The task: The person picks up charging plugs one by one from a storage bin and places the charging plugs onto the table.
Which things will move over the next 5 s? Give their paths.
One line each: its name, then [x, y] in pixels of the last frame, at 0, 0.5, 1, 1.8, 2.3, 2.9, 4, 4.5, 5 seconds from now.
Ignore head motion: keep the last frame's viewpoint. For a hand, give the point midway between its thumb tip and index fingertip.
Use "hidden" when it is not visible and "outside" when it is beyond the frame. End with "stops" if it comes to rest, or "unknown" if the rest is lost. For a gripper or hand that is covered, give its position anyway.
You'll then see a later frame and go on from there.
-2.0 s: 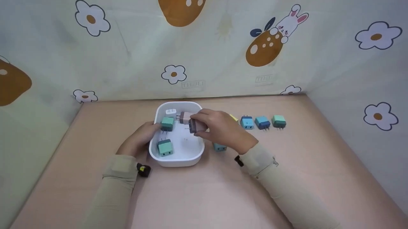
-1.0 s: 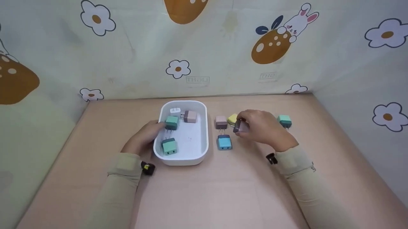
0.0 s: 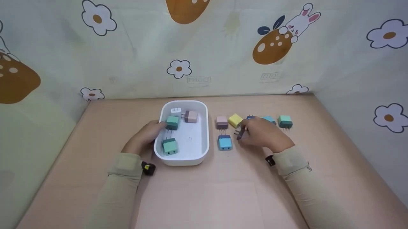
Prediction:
right hand: [239, 137] [238, 140] [235, 142] [238, 145] [238, 140] [234, 131] [181, 126] [182, 122] [183, 123]

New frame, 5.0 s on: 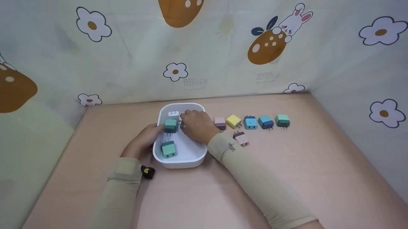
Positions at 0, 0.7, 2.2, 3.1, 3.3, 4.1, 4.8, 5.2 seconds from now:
pink charging plug: hidden [198, 116] [260, 125] [259, 134] [258, 135] stops
right hand: [181, 125] [191, 118] [254, 127] [253, 137] stops

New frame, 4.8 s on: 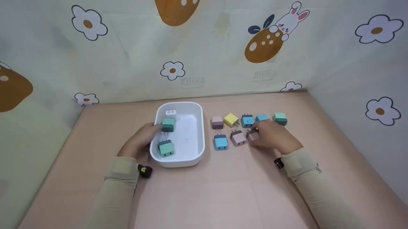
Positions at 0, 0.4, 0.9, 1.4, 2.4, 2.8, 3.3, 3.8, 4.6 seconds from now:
green charging plug: [166, 148] [166, 148] [166, 148] [166, 148] [165, 149] [168, 147] [174, 146] stops
right hand: [248, 139] [250, 138] [249, 137] [218, 139] [159, 153] [163, 150] [171, 148] [173, 152] [175, 150]

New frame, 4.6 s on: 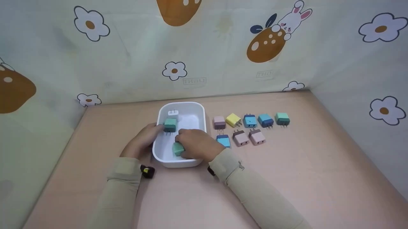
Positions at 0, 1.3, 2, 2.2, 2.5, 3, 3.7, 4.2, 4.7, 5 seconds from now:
green charging plug: [178, 148] [244, 111] [276, 115] [276, 114] [277, 115] [277, 118] [273, 126] [272, 131] stops
right hand: [177, 151] [236, 114] [269, 117] [269, 116] [269, 118] [271, 121] [269, 129] [267, 135] [267, 137] [268, 140]

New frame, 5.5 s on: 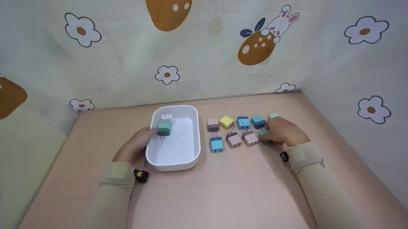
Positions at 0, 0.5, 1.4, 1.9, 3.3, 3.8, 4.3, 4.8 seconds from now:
right hand: [261, 136] [262, 137] [257, 127] [239, 126] [181, 132] [165, 129] [167, 128] [178, 126]

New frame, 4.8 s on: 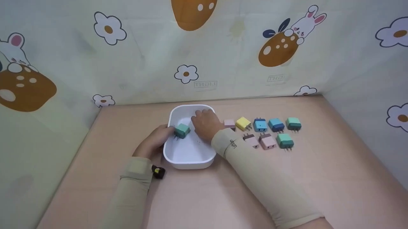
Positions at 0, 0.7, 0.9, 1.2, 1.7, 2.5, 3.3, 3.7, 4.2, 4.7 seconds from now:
white charging plug: hidden hidden hidden hidden [210, 129] [258, 120] [279, 118] [290, 120] [300, 127] [303, 138]
right hand: [194, 125] [194, 134] [192, 140] [187, 145] [203, 133] [250, 122] [272, 121] [283, 124] [292, 130] [295, 141]

